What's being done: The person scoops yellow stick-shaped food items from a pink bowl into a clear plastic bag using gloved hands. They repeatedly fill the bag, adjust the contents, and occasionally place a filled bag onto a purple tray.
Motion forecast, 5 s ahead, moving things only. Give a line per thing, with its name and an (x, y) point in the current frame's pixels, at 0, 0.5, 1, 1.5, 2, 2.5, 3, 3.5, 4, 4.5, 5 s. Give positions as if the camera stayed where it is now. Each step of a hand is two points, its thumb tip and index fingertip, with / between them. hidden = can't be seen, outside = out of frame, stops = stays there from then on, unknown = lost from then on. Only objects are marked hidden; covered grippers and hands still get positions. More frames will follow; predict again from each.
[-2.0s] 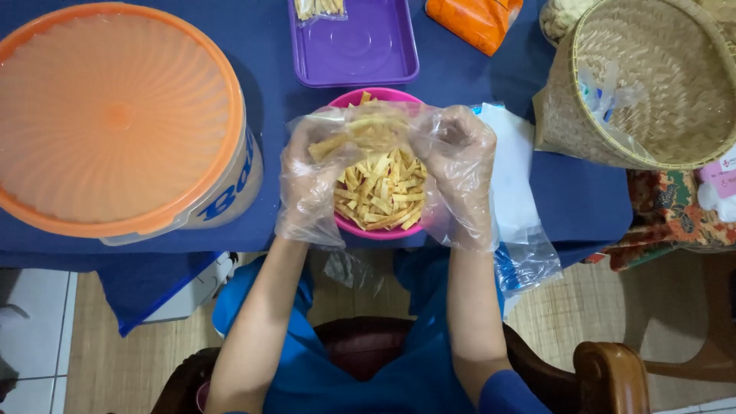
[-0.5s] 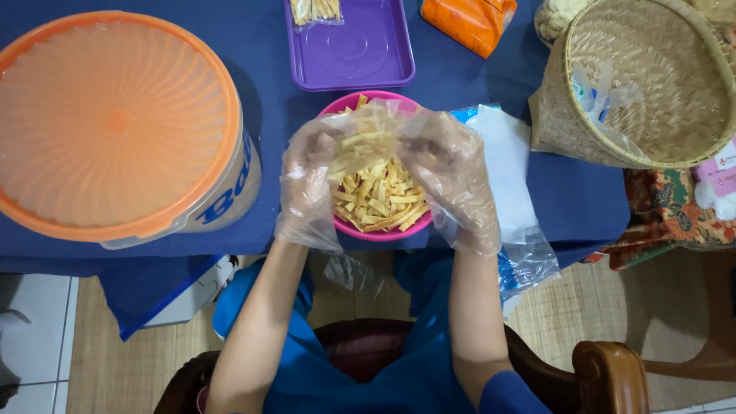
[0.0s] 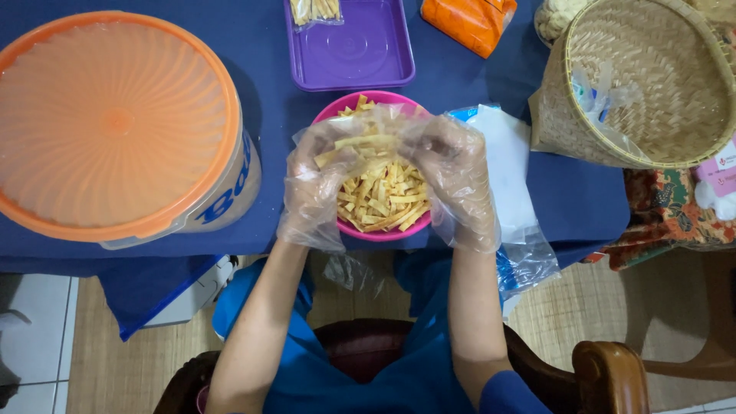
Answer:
clear plastic bag of yellow sticks: (366, 140) (364, 141) (361, 138) (361, 140) (360, 142) (365, 158) (366, 165) (367, 155) (369, 155) (374, 157) (377, 134)
yellow snack stick: (363, 141) (357, 138) (347, 134) (342, 136) (339, 137) hidden hidden hidden hidden hidden hidden
left hand: (362, 151)/(352, 124) (363, 151)/(347, 124) (353, 153)/(327, 123) (353, 150)/(335, 115) (358, 152)/(342, 115) (333, 117)/(327, 108) (320, 127)/(345, 109) (294, 129)/(324, 106) (303, 124)/(343, 104) (297, 127)/(339, 101) (350, 146)/(349, 113)
right hand: (403, 146)/(415, 140) (379, 145)/(394, 142) (385, 139)/(384, 120) (412, 161)/(391, 132) (381, 165)/(371, 138) (420, 172)/(397, 141) (396, 182)/(376, 159) (426, 167)/(402, 123) (444, 151)/(430, 145) (425, 168)/(422, 169) (452, 140)/(442, 143)

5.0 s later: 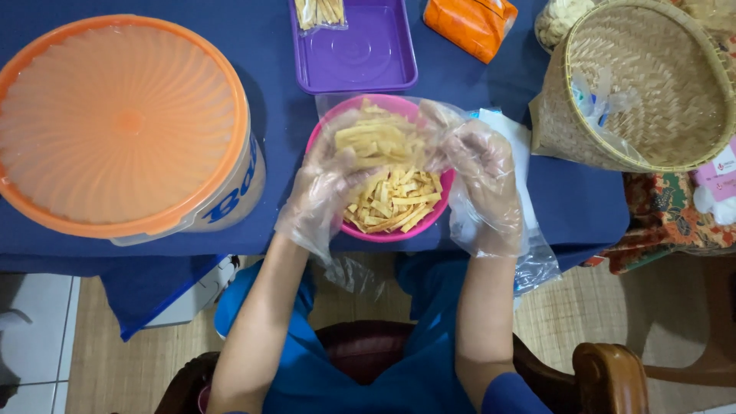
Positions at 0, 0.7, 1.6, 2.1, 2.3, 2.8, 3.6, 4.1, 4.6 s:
clear plastic bag of yellow sticks: (382, 136) (375, 136) (351, 107) (354, 111) (353, 110) (353, 112) (383, 136) (377, 137) (373, 141)
yellow snack stick: hidden hidden hidden hidden hidden hidden (420, 128) (391, 135) (375, 135)
left hand: (355, 147)/(355, 114) (369, 163)/(357, 125) (331, 134)/(306, 108) (334, 133)/(311, 107) (334, 134)/(309, 106) (335, 136)/(304, 107) (364, 138)/(360, 123) (354, 138)/(356, 125) (355, 139)/(352, 123)
right hand: (455, 142)/(445, 144) (440, 144)/(445, 136) (398, 161)/(390, 146) (403, 166)/(405, 157) (402, 168)/(404, 158) (415, 151)/(417, 143) (455, 126)/(470, 117) (419, 132)/(431, 119) (403, 147)/(412, 144)

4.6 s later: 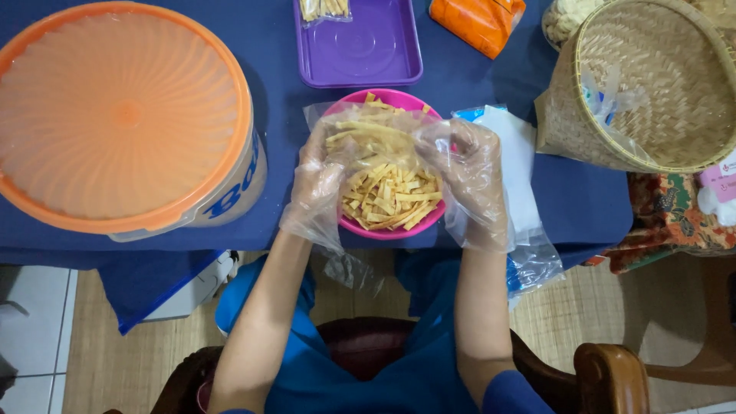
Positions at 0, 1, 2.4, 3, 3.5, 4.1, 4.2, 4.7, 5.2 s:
clear plastic bag of yellow sticks: (377, 138) (374, 139) (378, 137) (339, 86) (351, 99) (355, 102) (355, 103) (354, 106) (369, 118)
yellow snack stick: hidden hidden hidden hidden hidden hidden hidden (417, 147) (456, 141)
left hand: (359, 135)/(356, 119) (330, 126)/(344, 117) (370, 146)/(353, 117) (331, 117)/(303, 95) (335, 127)/(314, 104) (337, 126)/(318, 102) (337, 124)/(318, 101) (337, 123)/(314, 102) (336, 128)/(322, 101)
right hand: (408, 144)/(418, 141) (433, 137)/(424, 143) (447, 145)/(439, 140) (434, 147)/(428, 121) (411, 170)/(405, 142) (417, 167)/(409, 149) (411, 162)/(402, 147) (418, 159)/(414, 137) (447, 152)/(468, 93)

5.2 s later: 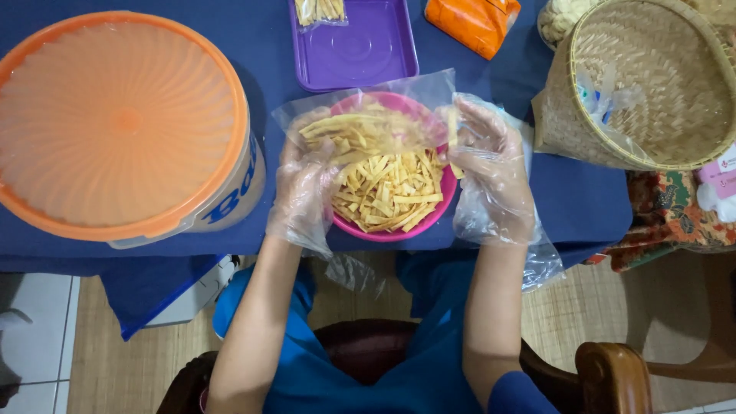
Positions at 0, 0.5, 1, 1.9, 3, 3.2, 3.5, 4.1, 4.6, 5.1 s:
clear plastic bag of yellow sticks: (366, 122) (373, 129) (383, 137) (384, 153) (373, 145) (372, 145) (369, 144) (372, 149) (378, 137) (373, 134)
yellow snack stick: (453, 143) (491, 129) (426, 128) (384, 146) (363, 138) (361, 137) hidden hidden hidden hidden
left hand: (334, 132)/(319, 106) (341, 137)/(332, 114) (349, 141)/(340, 120) (365, 151)/(364, 127) (350, 144)/(345, 125) (347, 143)/(344, 124) (344, 140)/(336, 124) (329, 129)/(343, 123) (373, 155)/(355, 117) (359, 144)/(340, 114)
right hand: (444, 154)/(464, 95) (499, 129)/(528, 99) (464, 125)/(487, 123) (429, 146)/(436, 144) (415, 148)/(407, 143) (405, 157)/(401, 149) (394, 169)/(398, 154) (429, 146)/(421, 152) (448, 147)/(460, 148) (439, 150)/(438, 153)

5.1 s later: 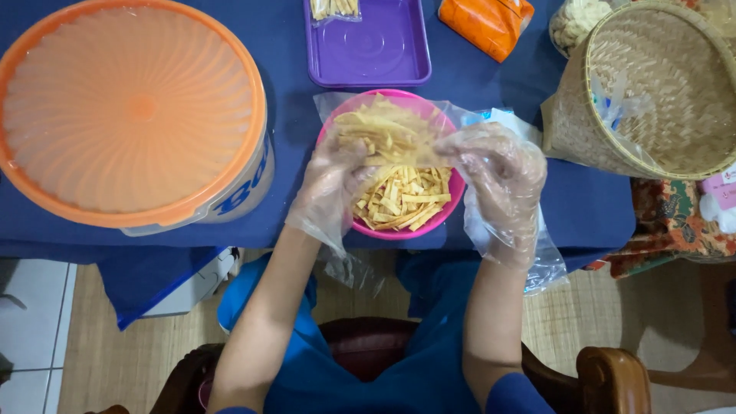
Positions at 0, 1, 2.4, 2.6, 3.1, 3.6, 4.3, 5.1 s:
clear plastic bag of yellow sticks: (389, 131) (370, 110) (396, 142) (395, 147) (384, 142) (384, 145) (388, 134) (344, 93)
left hand: (372, 141)/(354, 110) (337, 124)/(312, 101) (380, 146)/(363, 120) (390, 146)/(376, 122) (373, 138)/(357, 123) (377, 152)/(353, 130) (366, 126)/(348, 112) (318, 110)/(321, 106)
right hand: (458, 149)/(456, 152) (417, 157)/(421, 139) (451, 128)/(462, 125) (442, 130)/(453, 128) (444, 134)/(416, 130) (426, 162)/(415, 128) (438, 157)/(447, 153) (394, 152)/(394, 137)

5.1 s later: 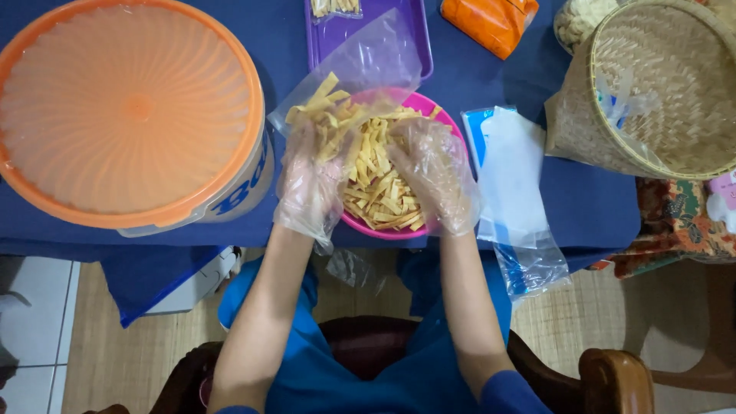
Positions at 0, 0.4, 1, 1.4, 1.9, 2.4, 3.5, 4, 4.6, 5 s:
clear plastic bag of yellow sticks: (343, 92) (350, 101) (361, 113) (363, 115) (362, 114) (382, 130) (389, 146) stops
yellow snack stick: hidden hidden hidden hidden hidden (516, 115) (396, 134) (376, 131) hidden hidden
left hand: (316, 109)/(320, 104) (322, 111)/(321, 109) (327, 115)/(310, 109) (332, 112)/(316, 108) (332, 111)/(309, 108) (336, 126)/(338, 117) (380, 146)/(371, 126) (371, 140)/(351, 128) (372, 144)/(355, 119) (369, 147)/(348, 126)
right hand: (394, 151)/(394, 136) (380, 142)/(382, 130) (372, 147)/(375, 120) (363, 146)/(366, 129) (377, 141)/(382, 138) (557, 115)/(566, 119) (424, 127)/(444, 125) (412, 151)/(436, 156) (445, 159)/(463, 168) (448, 164)/(464, 169)

